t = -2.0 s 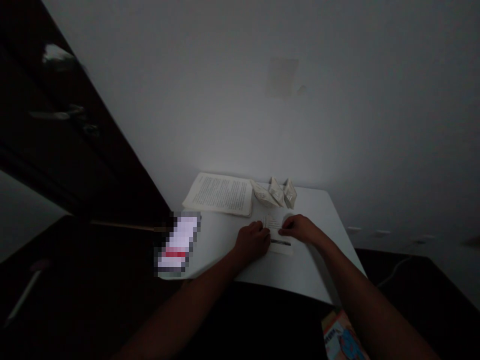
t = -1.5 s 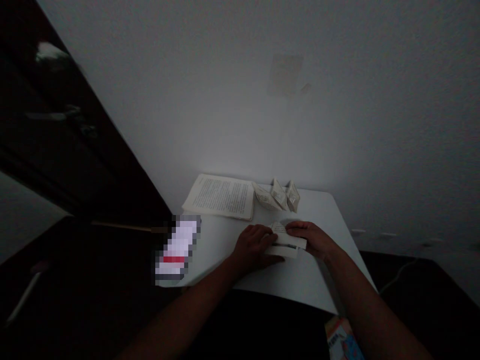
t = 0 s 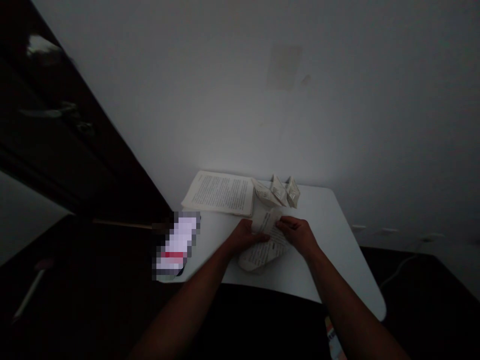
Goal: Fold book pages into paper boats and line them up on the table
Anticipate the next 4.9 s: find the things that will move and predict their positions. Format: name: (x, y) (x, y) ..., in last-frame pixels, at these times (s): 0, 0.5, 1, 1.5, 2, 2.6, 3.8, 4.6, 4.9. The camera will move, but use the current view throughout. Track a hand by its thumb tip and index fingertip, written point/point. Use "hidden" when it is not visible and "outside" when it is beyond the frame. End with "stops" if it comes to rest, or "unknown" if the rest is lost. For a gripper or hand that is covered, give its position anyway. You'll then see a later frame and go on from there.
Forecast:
partly folded book page: (265, 238) (265, 242) (265, 243) (264, 243) (264, 242) (264, 239) (264, 233) (263, 229) (263, 226)
left hand: (270, 239)/(269, 235) (269, 237)/(268, 236) (269, 238)/(269, 236) (268, 233)/(265, 237) (267, 232)/(266, 236) (266, 228)/(265, 230) (264, 227)/(261, 223) (260, 222)/(257, 219) (261, 222)/(257, 218)
right hand: (277, 225)/(274, 222) (275, 223)/(275, 223) (275, 228)/(275, 226) (274, 234)/(273, 233) (277, 235)/(275, 234) (277, 234)/(279, 234) (278, 228)/(281, 227) (271, 234)/(277, 237) (270, 235)/(272, 229)

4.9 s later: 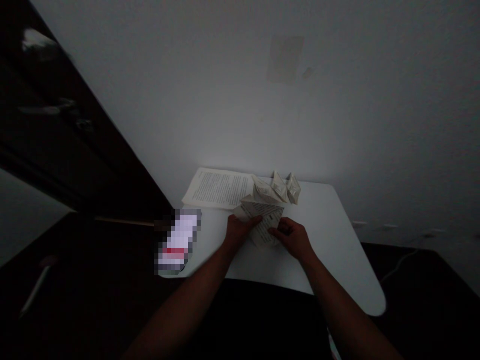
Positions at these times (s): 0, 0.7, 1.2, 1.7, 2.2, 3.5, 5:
partly folded book page: (263, 222) (267, 227) (268, 234) (271, 238) stops
left hand: (261, 218)/(257, 214) (250, 220)/(247, 216) (247, 229)/(239, 233) (254, 245)/(254, 230) (265, 259)/(267, 239) (269, 234)/(269, 227) (269, 235)/(274, 226)
right hand: (271, 231)/(272, 225) (285, 233)/(285, 213) (285, 236)/(284, 226) (289, 233)/(289, 225) (284, 263)/(278, 243) (269, 215)/(270, 215) (274, 235)/(268, 225)

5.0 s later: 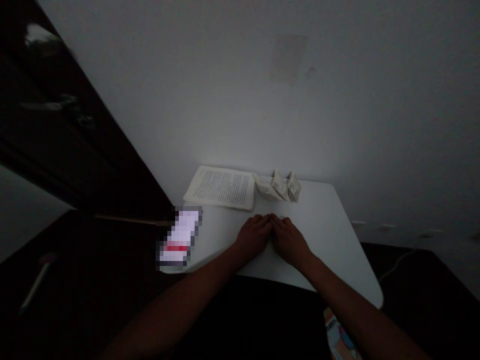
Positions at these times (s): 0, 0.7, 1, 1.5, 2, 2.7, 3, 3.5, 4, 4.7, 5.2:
left hand: (269, 232)/(274, 224) (268, 232)/(271, 227) (270, 232)/(271, 227) (274, 236)/(273, 228) (273, 236)/(276, 228) (273, 236)/(275, 228) (273, 236)/(276, 228) (274, 236)/(276, 226) (274, 255)/(273, 230) (265, 250)/(264, 243) (262, 246)/(264, 238)
right hand: (274, 232)/(268, 222) (289, 245)/(286, 235) (296, 251)/(293, 243) (279, 234)/(287, 237) (285, 239)/(294, 242) (298, 238)/(308, 243) (299, 238)/(307, 241) (301, 237)/(306, 237) (287, 255)/(280, 233) (284, 250)/(277, 240) (281, 246)/(278, 241)

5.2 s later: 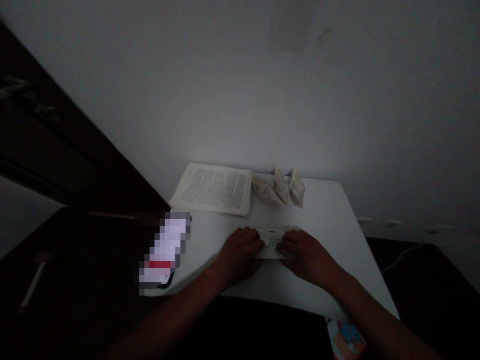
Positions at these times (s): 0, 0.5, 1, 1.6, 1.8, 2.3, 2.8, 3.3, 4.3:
partly folded book page: (271, 242) (270, 239) (269, 234) (267, 233) (268, 232) (268, 232) (268, 232) (269, 232) (264, 231)
left hand: (260, 259)/(262, 250) (260, 255)/(265, 247) (260, 246)/(257, 247) (259, 245)/(254, 243) (264, 244)/(255, 242) (264, 243)/(253, 238) (264, 245)/(253, 237) (265, 245)/(253, 238) (237, 244)/(229, 240)
right hand: (282, 259)/(278, 253) (281, 256)/(278, 252) (276, 247)/(270, 246) (278, 241)/(275, 243) (276, 242)/(275, 244) (269, 243)/(279, 243) (270, 244)/(281, 244) (270, 244)/(281, 242) (270, 245)/(280, 240)

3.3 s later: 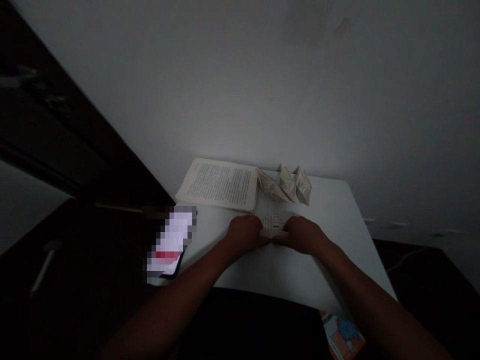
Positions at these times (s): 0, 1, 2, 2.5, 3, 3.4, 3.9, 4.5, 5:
left hand: (270, 240)/(257, 233) (242, 239)/(234, 235) (269, 242)/(265, 241) (269, 242)/(265, 241) (269, 243)/(272, 239) (269, 253)/(275, 239) (272, 254)/(275, 234) (275, 248)/(276, 226) (277, 239)/(279, 220)
right hand: (275, 240)/(285, 238) (275, 241)/(284, 237) (280, 243)/(285, 234) (296, 243)/(303, 242) (311, 243)/(315, 244) (284, 253)/(277, 244) (281, 253)/(275, 235) (280, 245)/(275, 226) (282, 238)/(274, 220)

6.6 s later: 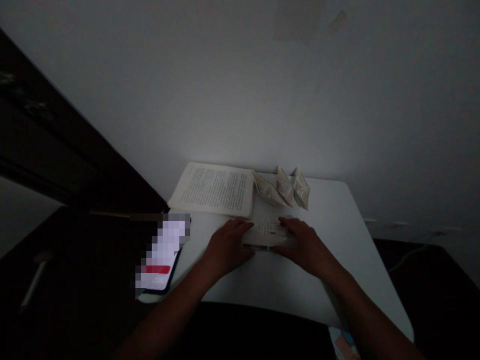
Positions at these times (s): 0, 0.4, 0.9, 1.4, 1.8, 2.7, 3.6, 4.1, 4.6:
partly folded book page: (268, 234) (265, 240) (270, 246) (271, 248) (268, 243) (271, 239) stops
left hand: (249, 250)/(253, 226) (251, 252)/(252, 228) (248, 248)/(252, 232) (250, 243)/(253, 242) (249, 239)/(251, 238) (246, 243)/(252, 237) (253, 245)/(254, 237) (252, 241)/(255, 234) (247, 242)/(254, 233)
right hand: (278, 247)/(279, 220) (275, 238)/(273, 228) (297, 250)/(290, 249) (283, 274)/(272, 256) (256, 262)/(257, 255) (257, 248)/(256, 254) (267, 250)/(256, 245) (258, 250)/(257, 247) (261, 251)/(260, 250)

